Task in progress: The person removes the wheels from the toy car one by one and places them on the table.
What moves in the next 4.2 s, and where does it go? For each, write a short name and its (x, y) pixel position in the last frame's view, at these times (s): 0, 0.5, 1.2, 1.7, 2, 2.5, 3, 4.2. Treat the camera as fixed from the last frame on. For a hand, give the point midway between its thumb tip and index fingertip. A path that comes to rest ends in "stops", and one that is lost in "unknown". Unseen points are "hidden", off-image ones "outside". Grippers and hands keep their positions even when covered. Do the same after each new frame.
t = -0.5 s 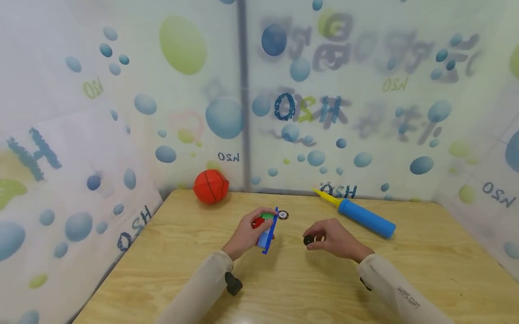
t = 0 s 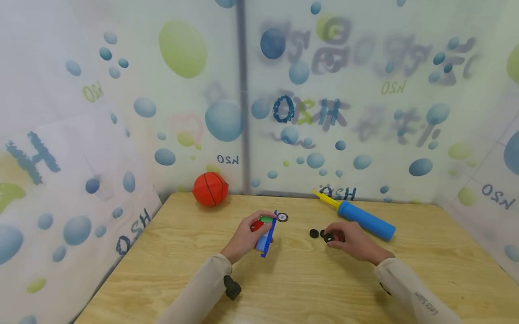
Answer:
toy car of red, green and blue blocks: (264, 231) (263, 232) (264, 233) (265, 234) (267, 233) (269, 237) (271, 244) (282, 236)
small black toy wheel: (328, 237) (342, 234) stops
left hand: (269, 220) (268, 219) (270, 222) (271, 222) (272, 220) (273, 221) (275, 231) (271, 231)
right hand: (321, 239) (334, 235) (339, 237) (337, 235) (333, 232) (303, 232) (276, 233) (291, 232)

